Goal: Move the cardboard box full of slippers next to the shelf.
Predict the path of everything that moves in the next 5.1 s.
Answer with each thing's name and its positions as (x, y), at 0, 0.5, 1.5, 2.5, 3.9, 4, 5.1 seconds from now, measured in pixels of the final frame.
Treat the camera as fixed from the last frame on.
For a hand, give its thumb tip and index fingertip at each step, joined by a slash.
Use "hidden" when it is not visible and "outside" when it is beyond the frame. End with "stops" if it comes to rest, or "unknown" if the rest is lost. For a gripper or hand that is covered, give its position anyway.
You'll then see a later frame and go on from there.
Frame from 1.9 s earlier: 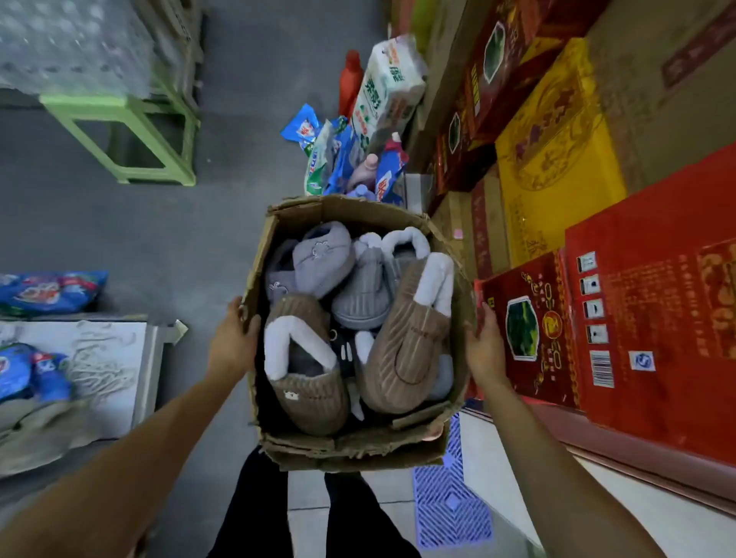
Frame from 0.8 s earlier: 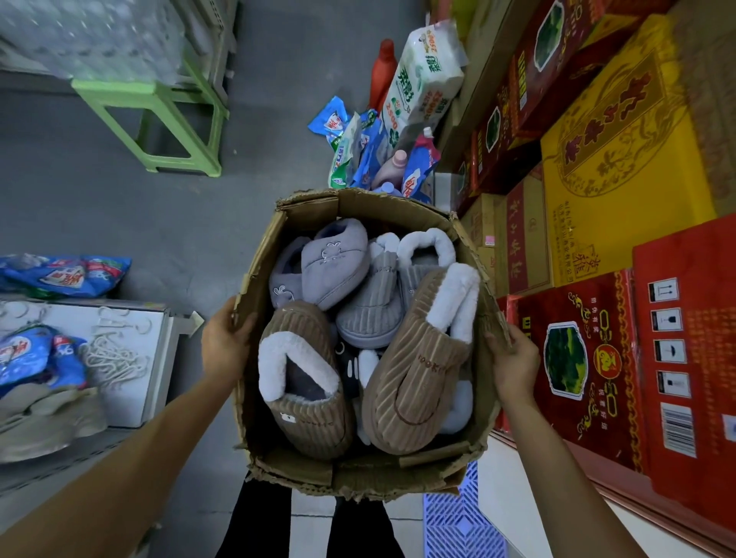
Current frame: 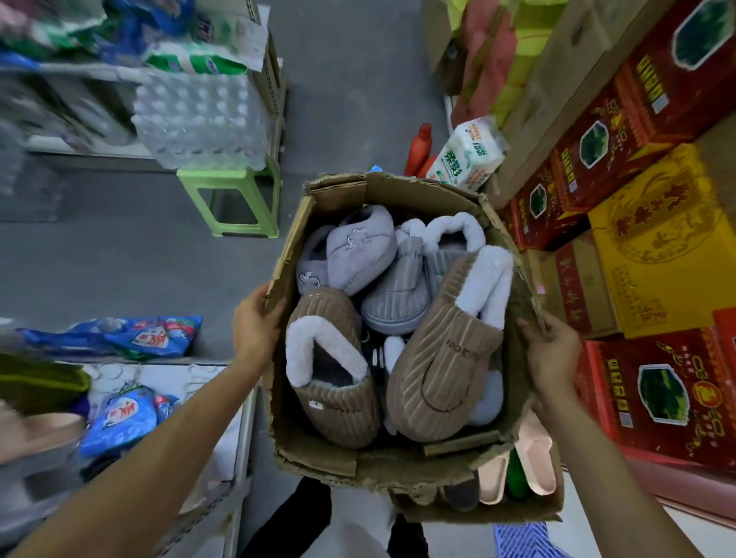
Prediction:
worn cardboard box of plush slippers: (403, 328) (292, 245) (76, 98) outside outside outside outside
brown plush slipper with bear patch: (331, 368) (217, 287) outside outside outside outside outside
brown plush slipper: (449, 345) (343, 251) (115, 78) outside outside outside outside
gray plush slipper: (360, 249) (226, 159) outside outside outside outside outside
gray plush slipper: (313, 265) (181, 185) outside outside outside outside outside
left hand: (285, 300)/(287, 292) (162, 228)/(163, 222) outside outside outside outside outside
right hand: (517, 318)/(518, 308) (408, 212)/(406, 208) (144, 17)/(159, 28) outside outside outside outside

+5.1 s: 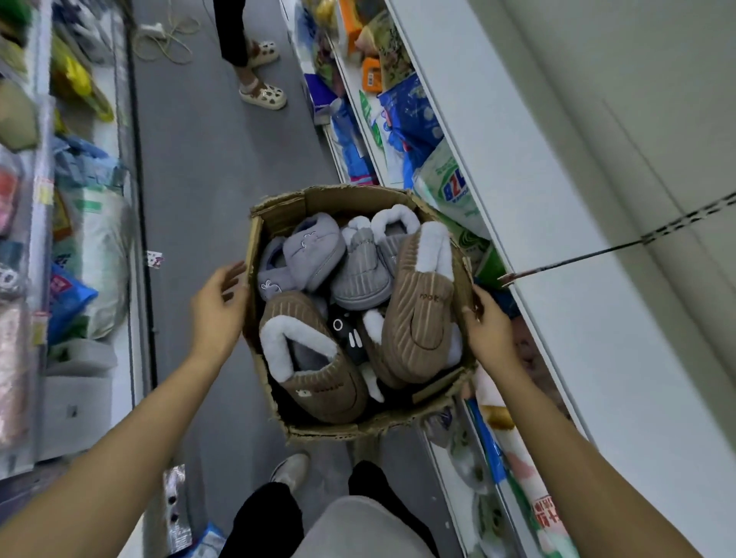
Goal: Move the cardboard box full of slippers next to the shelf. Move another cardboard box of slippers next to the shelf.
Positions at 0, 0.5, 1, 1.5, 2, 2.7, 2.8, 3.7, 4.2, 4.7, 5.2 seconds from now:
left hand: (246, 283)/(246, 266) (384, 393)/(407, 359) outside unknown
right hand: (466, 307)/(470, 286) (493, 458)/(503, 427) outside unknown

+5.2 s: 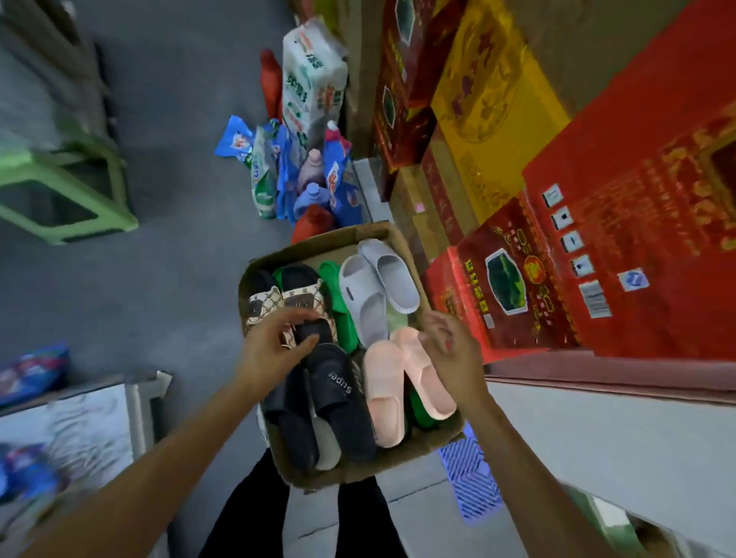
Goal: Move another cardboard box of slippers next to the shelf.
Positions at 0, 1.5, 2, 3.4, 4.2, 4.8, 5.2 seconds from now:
cardboard box of slide sandals: (348, 354) (340, 347) (328, 352) (114, 236) (17, 183) outside (8, 148)
left hand: (315, 338)/(316, 319) (249, 354)/(249, 344) (194, 340)/(187, 326) outside outside outside outside
right hand: (422, 337)/(426, 316) (411, 326)/(414, 322) (413, 308)/(413, 305) (91, 86)/(90, 93) outside outside outside

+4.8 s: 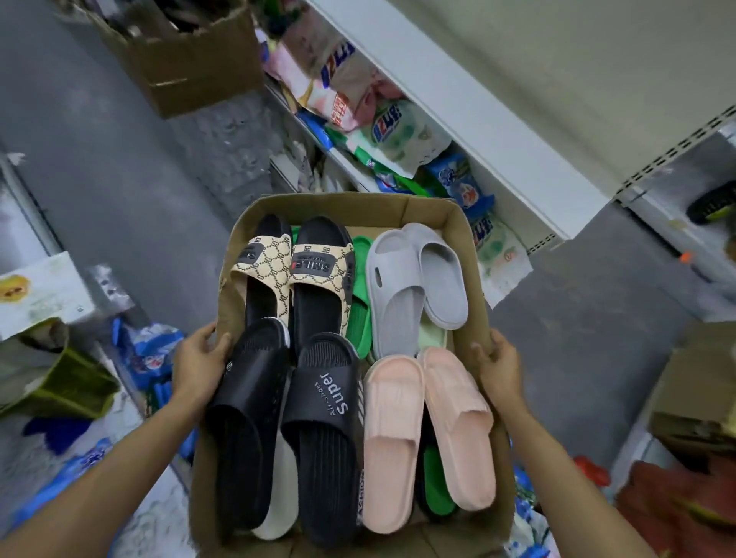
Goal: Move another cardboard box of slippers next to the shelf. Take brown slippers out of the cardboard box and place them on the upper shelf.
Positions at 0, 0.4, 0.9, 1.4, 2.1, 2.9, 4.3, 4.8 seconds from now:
cardboard box of slide sandals: (354, 385) (384, 343) (380, 342) (384, 335) (407, 310) stops
left hand: (230, 333)/(227, 323) (291, 329)/(290, 328) (308, 326)/(297, 329) (293, 309)/(274, 301) (221, 197)/(219, 169) (185, 35)/(182, 6) outside outside
right hand: (475, 346)/(473, 345) (463, 252)/(458, 247) (444, 238)/(440, 231) (448, 227)/(446, 217) (293, 191)/(291, 170) (222, 36)/(225, 15) outside outside

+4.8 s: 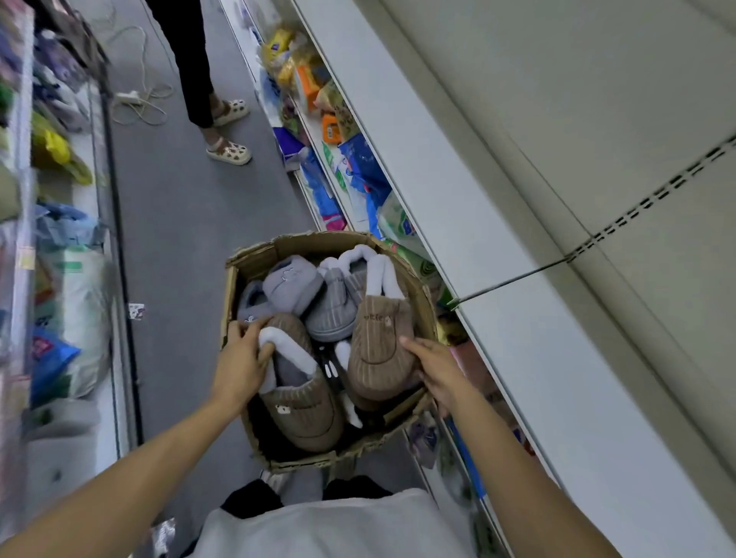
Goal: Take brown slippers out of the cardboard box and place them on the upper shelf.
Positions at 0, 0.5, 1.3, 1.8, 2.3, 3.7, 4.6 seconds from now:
brown plush slipper with bear patch: (299, 383) (304, 327) (301, 355) (292, 361) (367, 340) hidden hidden
brown plush slipper: (381, 331) (386, 279) (369, 344) (352, 373) (429, 396) hidden hidden
left hand: (269, 340)/(264, 320) (301, 265)/(292, 240) (281, 295)/(284, 302) (270, 364)/(267, 325) (324, 335)/(327, 308) unknown
right hand: (398, 342)/(398, 345) (408, 291)/(406, 285) (393, 356)/(398, 340) (360, 378)/(386, 363) (435, 422)/(471, 407) unknown

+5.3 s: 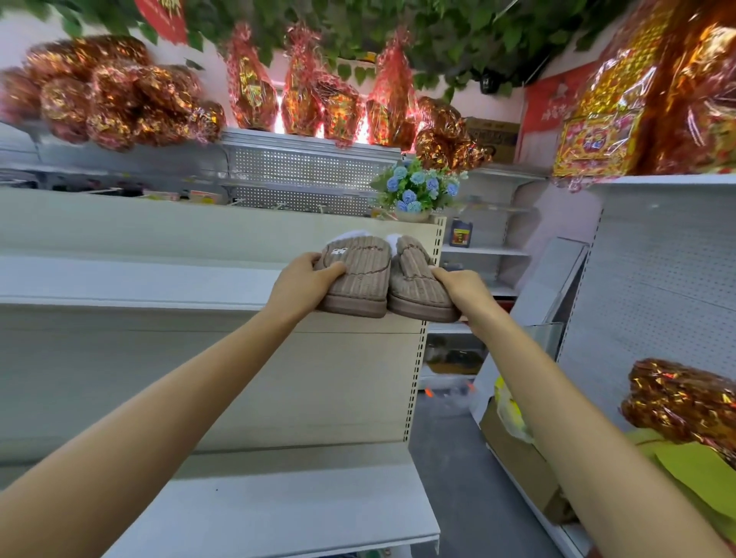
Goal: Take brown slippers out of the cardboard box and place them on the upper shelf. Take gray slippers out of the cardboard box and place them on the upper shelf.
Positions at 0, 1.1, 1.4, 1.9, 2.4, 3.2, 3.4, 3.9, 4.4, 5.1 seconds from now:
brown plush slipper with bear patch: (354, 274) (370, 265) (370, 265) (370, 265) hidden hidden hidden hidden hidden hidden
brown plush slipper: (419, 280) (387, 275) (387, 275) hidden hidden hidden hidden hidden hidden hidden
left hand: (341, 264)/(332, 262) (301, 269)/(304, 250) (152, 361)/(153, 338) outside outside outside outside outside outside outside
right hand: (428, 264)/(428, 286) (377, 271)/(377, 247) (208, 363)/(212, 332) outside outside outside outside outside outside outside

